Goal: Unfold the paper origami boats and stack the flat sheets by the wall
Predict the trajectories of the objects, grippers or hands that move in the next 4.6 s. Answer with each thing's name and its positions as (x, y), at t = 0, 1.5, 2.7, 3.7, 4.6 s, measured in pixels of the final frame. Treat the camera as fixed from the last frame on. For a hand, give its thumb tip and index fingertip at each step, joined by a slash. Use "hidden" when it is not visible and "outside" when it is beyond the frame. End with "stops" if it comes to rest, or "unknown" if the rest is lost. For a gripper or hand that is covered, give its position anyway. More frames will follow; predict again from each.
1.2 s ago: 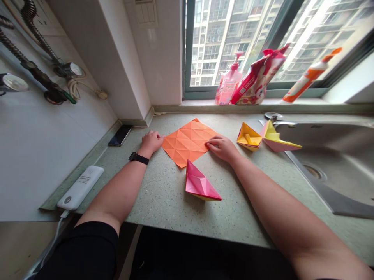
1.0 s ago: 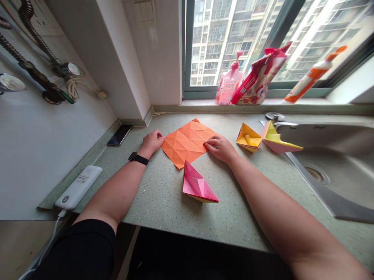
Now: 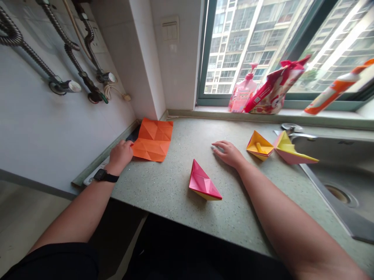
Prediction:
left hand: (129, 148)/(133, 144) (164, 146)/(161, 137) (165, 147)/(164, 141) (170, 145)/(170, 138) (174, 143)/(174, 140)

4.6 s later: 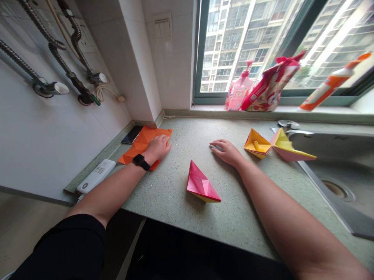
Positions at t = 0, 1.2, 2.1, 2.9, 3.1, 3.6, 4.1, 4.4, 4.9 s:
pink origami boat paper: (200, 184) (205, 184) (205, 185) (214, 153) (205, 154) (195, 156) (197, 155) stops
left hand: (170, 144)/(170, 140) (190, 162)/(192, 164) (195, 164)/(193, 166) (200, 167)/(194, 170) (195, 152)/(190, 148) (187, 148)/(183, 153) stops
right hand: (212, 149)/(208, 146) (197, 166)/(197, 167) (198, 167)/(203, 169) (218, 135)/(225, 140) (211, 140)/(217, 144) (202, 151)/(202, 152) (200, 148)/(201, 149) stops

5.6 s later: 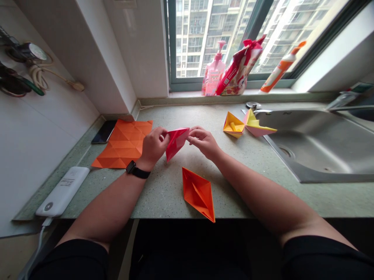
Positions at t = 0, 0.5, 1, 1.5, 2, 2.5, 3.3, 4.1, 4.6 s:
pink origami boat paper: (176, 142) (182, 137) (179, 133) (184, 134) (186, 135) (183, 136) (184, 134) (183, 134) (186, 124)
left hand: (168, 134)/(168, 137) (170, 131)/(166, 135) (171, 131)/(167, 138) (171, 130)/(167, 138) (171, 129)/(169, 133) (170, 132)/(169, 137) (170, 131)/(165, 131) (154, 121)/(153, 127) (169, 127)/(165, 127)
right hand: (185, 138)/(187, 141) (205, 129)/(205, 130) (201, 124)/(193, 123) (185, 134)/(186, 138) (190, 131)/(187, 136) (188, 132)/(186, 137) (190, 130)/(187, 136) (196, 127)/(195, 132) (201, 124)/(200, 130)

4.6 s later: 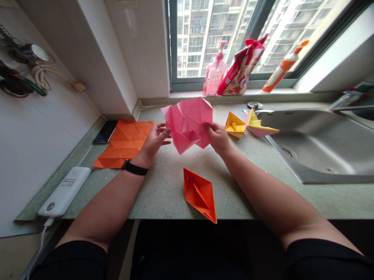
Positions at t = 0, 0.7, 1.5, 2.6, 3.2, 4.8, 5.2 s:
pink origami boat paper: (188, 124) (184, 137) (188, 129) (187, 146) (185, 143) (184, 142) (187, 141)
right hand: (202, 124)/(201, 130) (191, 133)/(185, 135) (206, 122)/(197, 127) (199, 134)/(192, 133) (183, 148)/(182, 137) (199, 140)/(202, 131) (200, 140)/(202, 131)

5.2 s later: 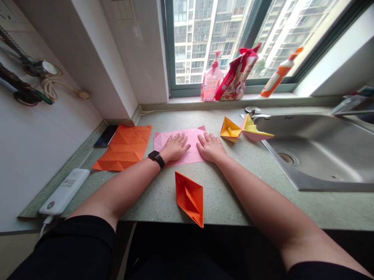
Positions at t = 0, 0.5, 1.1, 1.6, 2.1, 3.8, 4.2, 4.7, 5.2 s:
pink origami boat paper: (183, 145) (181, 147) (180, 148) (179, 148) (179, 149) (125, 148) (130, 146) stops
left hand: (189, 146)/(188, 138) (164, 136)/(164, 126) (175, 129)/(168, 133) (169, 132)/(164, 134) (161, 138)/(162, 132) (97, 163)/(93, 161) (135, 150)/(131, 141) (140, 151)/(137, 142) (140, 152)/(138, 143)

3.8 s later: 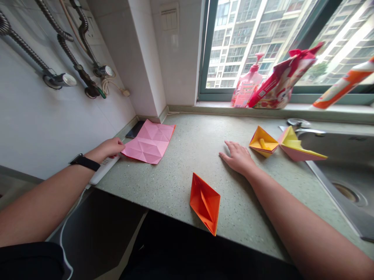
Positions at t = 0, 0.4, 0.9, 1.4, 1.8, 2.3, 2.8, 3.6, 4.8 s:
orange origami boat: (205, 202) (205, 202) (205, 202) (205, 202) (205, 202) (205, 202) (205, 202) (205, 202) (207, 171)
left hand: (127, 150)/(124, 148) (157, 145)/(156, 136) (162, 147)/(160, 139) (162, 148)/(161, 139) (162, 148)/(161, 140) (162, 148)/(161, 139) (172, 136)/(172, 135) (199, 162)/(191, 166) (201, 158)/(201, 162)
right hand: (220, 152)/(224, 143) (220, 153)/(224, 143) (220, 153)/(223, 144) (220, 153)/(223, 144) (220, 153)/(223, 144) (220, 154)/(223, 145) (221, 150)/(220, 141) (206, 192)/(214, 190) (211, 157)/(215, 162)

